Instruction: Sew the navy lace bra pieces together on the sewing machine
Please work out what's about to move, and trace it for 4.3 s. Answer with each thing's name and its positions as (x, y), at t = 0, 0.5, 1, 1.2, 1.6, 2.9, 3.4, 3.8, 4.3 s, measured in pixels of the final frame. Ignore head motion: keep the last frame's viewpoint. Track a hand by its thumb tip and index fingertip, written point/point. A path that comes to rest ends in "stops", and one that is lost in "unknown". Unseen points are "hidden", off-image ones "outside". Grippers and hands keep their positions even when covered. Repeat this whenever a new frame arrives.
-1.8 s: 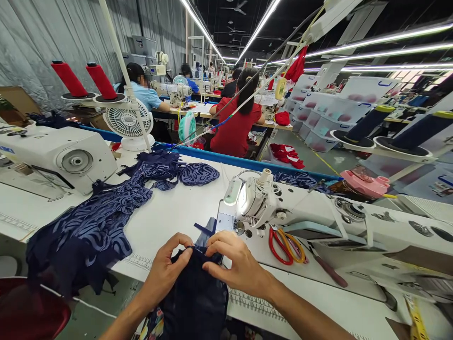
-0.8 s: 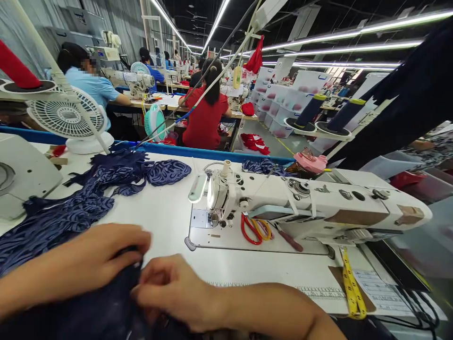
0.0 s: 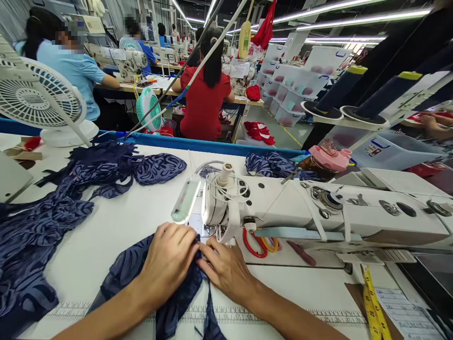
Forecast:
navy lace bra: (173, 283) (169, 276) (173, 273) (176, 269) (179, 268) (186, 262) (188, 257) (187, 254) (186, 248)
left hand: (195, 241)/(198, 236) (198, 257)/(203, 245) (198, 251)/(204, 243) (201, 247)/(205, 241) (201, 240)/(205, 239) (198, 245)/(201, 244) (196, 250)/(208, 246) (194, 252)/(209, 247) (194, 243)/(205, 242)
right hand: (200, 258)/(198, 245) (211, 240)/(210, 238) (219, 241)/(214, 237) (217, 245)/(207, 235) (218, 250)/(206, 239) (223, 268)/(207, 266) (226, 269)/(209, 266) (227, 271)/(208, 264) (224, 271)/(204, 260)

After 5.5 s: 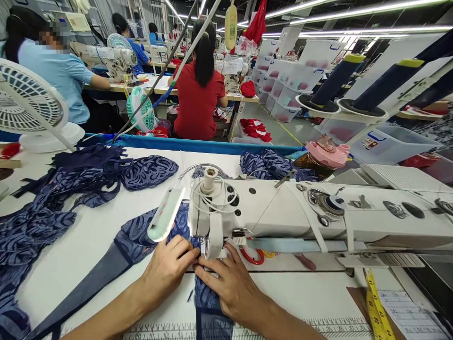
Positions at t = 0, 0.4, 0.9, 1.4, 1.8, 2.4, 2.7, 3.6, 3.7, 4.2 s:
navy lace bra: (173, 253) (173, 254) (170, 257) (170, 253) (167, 257) (165, 256) (166, 256) (153, 248) (152, 247) (148, 238)
left hand: (186, 252)/(198, 251) (185, 246)/(195, 245) (179, 250)/(196, 249) (187, 248)/(197, 245) (180, 242)/(186, 244) (167, 248)/(190, 243) (174, 251)/(194, 250) (185, 253)/(196, 251) (187, 257)/(199, 254) (186, 247)/(197, 248)
right hand: (220, 286)/(196, 270) (219, 278)/(195, 262) (216, 285)/(194, 265) (215, 283)/(193, 265) (212, 266)/(201, 258) (202, 292)/(190, 283) (213, 283)/(192, 273) (216, 282)/(195, 269) (219, 284)/(196, 271) (216, 278)/(194, 258)

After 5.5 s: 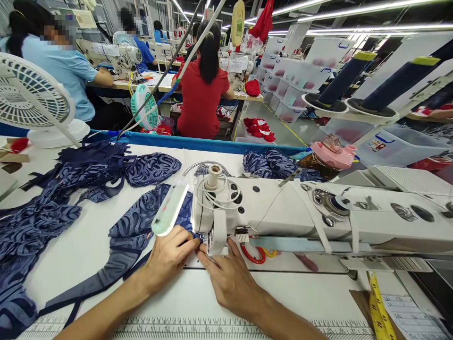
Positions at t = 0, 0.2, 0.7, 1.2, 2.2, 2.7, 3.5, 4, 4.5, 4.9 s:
navy lace bra: (145, 231) (145, 231) (145, 229) (145, 224) (157, 213) (94, 272) outside (141, 294) (142, 272) (137, 267)
left hand: (190, 241)/(198, 244) (189, 242)/(200, 243) (178, 253)/(200, 245) (181, 237)/(195, 236) (184, 231)/(190, 225) (132, 306)/(146, 299) (33, 292)/(80, 258) (180, 242)/(191, 234) (197, 247)/(199, 228) (190, 254)/(198, 238)
right hand: (215, 270)/(197, 252) (215, 269)/(197, 253) (224, 259)/(202, 244) (223, 254)/(219, 259) unknown

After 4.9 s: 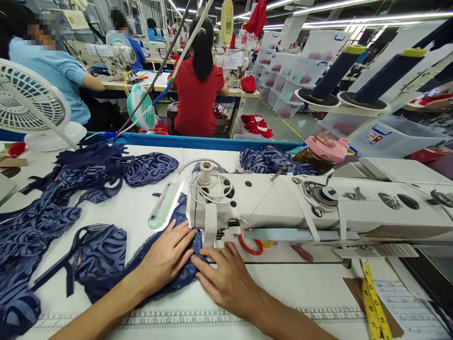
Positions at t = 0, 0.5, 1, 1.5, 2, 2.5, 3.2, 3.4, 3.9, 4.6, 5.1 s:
navy lace bra: (138, 263) (137, 258) (129, 252) (114, 294) (146, 253) (149, 237) (138, 249) (139, 242) (140, 238) (162, 221) (161, 219)
left hand: (189, 249)/(197, 233) (187, 245)/(195, 234) (182, 242)/(192, 230) (117, 281)/(128, 263) (135, 233)/(138, 236) (150, 236)/(164, 226) (172, 265)/(186, 257) (171, 261)/(180, 252) (179, 260)/(186, 240) (198, 245)/(200, 215) (183, 250)/(194, 245)
right hand: (200, 271)/(193, 257) (201, 272)/(192, 256) (200, 270)/(194, 257) (173, 264)/(168, 271) (164, 288)/(154, 283) (175, 279)/(180, 279) (187, 314)/(185, 308) (201, 254)/(197, 251) (215, 248)/(200, 240) (196, 281)/(194, 271) (193, 289)/(190, 275)

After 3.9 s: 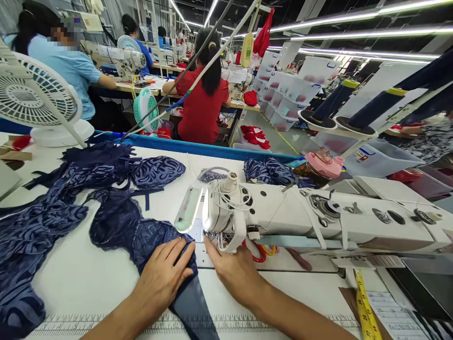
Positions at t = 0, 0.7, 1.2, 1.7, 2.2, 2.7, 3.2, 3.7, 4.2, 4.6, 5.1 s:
navy lace bra: (149, 241) (171, 225) (169, 223) (169, 221) (170, 216) (170, 214) (158, 223) (166, 214) (168, 211) (168, 213) (150, 244)
left hand: (187, 265)/(193, 246) (204, 251)/(207, 221) (191, 255)/(201, 251) (189, 252)/(204, 242) (190, 245)/(203, 235) (191, 240)/(204, 232) (178, 257)/(194, 245) (189, 243)/(203, 234) (190, 243)/(202, 236) (190, 238)/(202, 231) (172, 285)/(191, 266)
right hand: (221, 255)/(206, 246) (204, 287)/(201, 277) (201, 295)/(198, 281) (210, 253)/(206, 238) (204, 279)/(200, 258) (203, 278)/(200, 257) (206, 281)/(201, 277) (208, 275)/(204, 271) (209, 277)/(206, 275) (208, 274)/(206, 274) (199, 274)/(193, 257)

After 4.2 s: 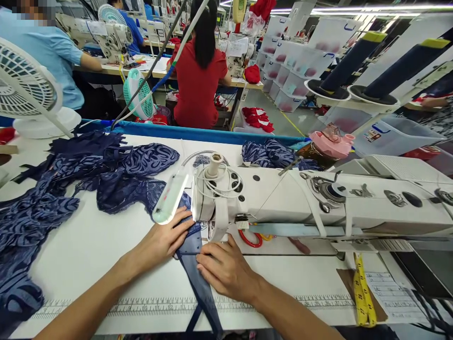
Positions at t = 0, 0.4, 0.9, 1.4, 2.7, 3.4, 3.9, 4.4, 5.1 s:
navy lace bra: (159, 200) (159, 202) (142, 233) (141, 235) (138, 234) (139, 249) (40, 288) outside (176, 317)
red and yellow handled scissors: (253, 238) (253, 238) (253, 238) (253, 232) (216, 312) (251, 234) (258, 234) stops
left hand: (184, 231)/(196, 223) (184, 226)/(197, 219) (166, 270)/(185, 253) (179, 249)/(190, 243) (172, 248)/(185, 236) (138, 284)/(137, 290) (4, 273)/(2, 266) outside (138, 280)/(143, 273)
right hand: (202, 263)/(200, 261) (201, 260)/(200, 260) (193, 260)/(186, 244) (262, 230)/(261, 226) (201, 284)/(214, 315) (254, 232)/(256, 232) (216, 283)/(214, 279) unknown

